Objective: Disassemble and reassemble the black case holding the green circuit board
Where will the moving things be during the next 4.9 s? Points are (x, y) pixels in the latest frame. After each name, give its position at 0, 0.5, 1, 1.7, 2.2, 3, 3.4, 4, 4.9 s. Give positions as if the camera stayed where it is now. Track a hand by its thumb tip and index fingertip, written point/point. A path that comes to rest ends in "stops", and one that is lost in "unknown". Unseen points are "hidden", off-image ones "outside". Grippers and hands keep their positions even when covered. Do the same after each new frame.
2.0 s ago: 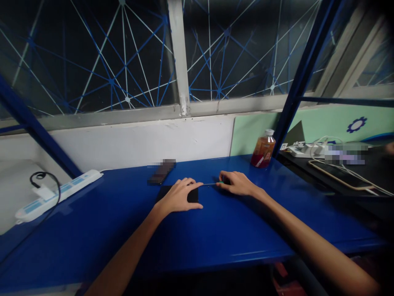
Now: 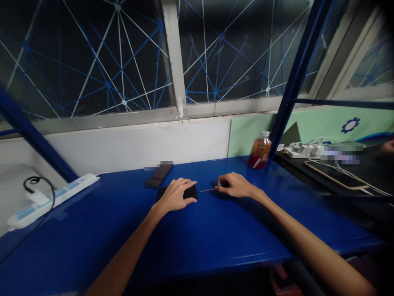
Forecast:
left hand: (197, 200)/(198, 182) (199, 198)/(198, 180) (195, 193)/(195, 175) (196, 194)/(196, 177) (197, 197)/(197, 183) stops
right hand: (217, 188)/(220, 188) (219, 185)/(223, 186) (216, 185)/(222, 187) (217, 191)/(221, 187) (216, 188)/(222, 193) (215, 189)/(221, 193) (217, 199)/(220, 192) stops

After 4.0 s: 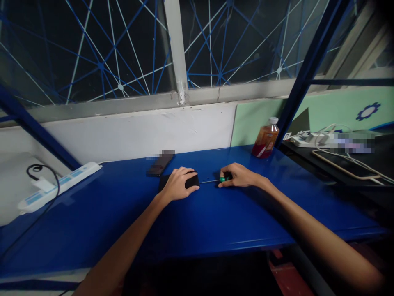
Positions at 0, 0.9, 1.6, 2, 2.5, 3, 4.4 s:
left hand: (199, 187)/(199, 174) (199, 187)/(199, 174) (199, 187)/(199, 174) (199, 186)/(199, 174) (199, 187)/(199, 174) (199, 186)/(199, 174) (201, 188)/(203, 182)

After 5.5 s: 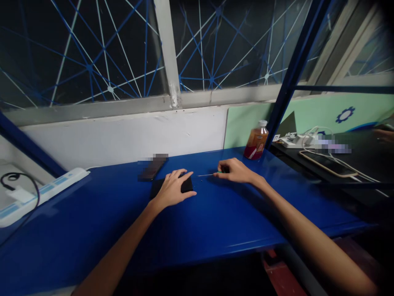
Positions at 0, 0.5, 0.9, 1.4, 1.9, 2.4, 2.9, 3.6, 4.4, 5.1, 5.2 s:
black case base with green circuit board: (173, 187) (178, 186) (179, 187) (175, 185) (175, 185) (181, 183) (186, 181) stops
black metal case cover: (173, 190) (178, 189) (179, 189) (175, 188) (175, 188) (181, 186) (186, 184) stops
left hand: (196, 193)/(194, 173) (196, 191)/(195, 177) (196, 192)/(197, 177) (180, 195)/(185, 174) (177, 194)/(181, 178) (185, 192)/(187, 177) (191, 190)/(190, 176) (187, 190)/(189, 178) (189, 193)/(185, 179) stops
right hand: (216, 175)/(222, 174) (218, 171)/(225, 172) (219, 172)/(226, 173) (218, 172)/(224, 173) (217, 174)/(220, 171) (217, 174)/(219, 171) (217, 174)/(220, 172) (214, 174)/(219, 172) (194, 199)/(190, 177) stops

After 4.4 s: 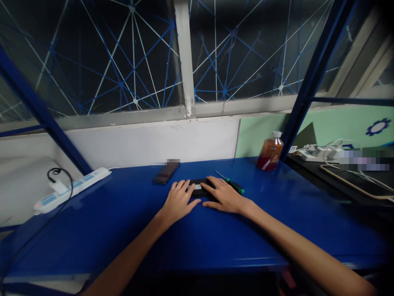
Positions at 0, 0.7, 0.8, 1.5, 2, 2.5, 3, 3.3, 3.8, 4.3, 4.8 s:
black case base with green circuit board: (197, 187) (196, 190) (196, 190) (195, 192) (195, 197) (196, 203) (194, 203) (194, 204) (193, 202) stops
left hand: (199, 199)/(196, 185) (199, 203)/(196, 185) (199, 201)/(195, 184) (200, 207)/(192, 185) (199, 214)/(189, 192) (191, 221)/(189, 196) (177, 218)/(180, 195) (175, 215)/(177, 198) (172, 216)/(178, 193) (173, 215)/(180, 193) (175, 218)/(183, 195)
right hand: (204, 205)/(200, 183) (205, 205)/(203, 182) (205, 204)/(203, 182) (201, 203)/(203, 182) (202, 212)/(204, 187) (205, 219)/(205, 192) (212, 218)/(210, 193) (211, 218)/(211, 196) (210, 212)/(210, 194) (209, 208)/(210, 191) (210, 208)/(210, 193)

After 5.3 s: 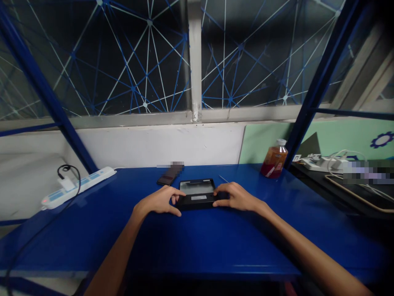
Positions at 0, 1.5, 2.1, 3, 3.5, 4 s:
left hand: (181, 218)/(186, 196) (182, 195)/(184, 197) (184, 193)/(181, 189) (188, 194)/(185, 196) (187, 191)/(186, 194) (200, 186)/(204, 179)
right hand: (215, 206)/(215, 198) (213, 195)/(215, 199) (223, 190)/(217, 188) (228, 186)/(232, 180) (236, 188)/(239, 186) (226, 173)/(226, 170)

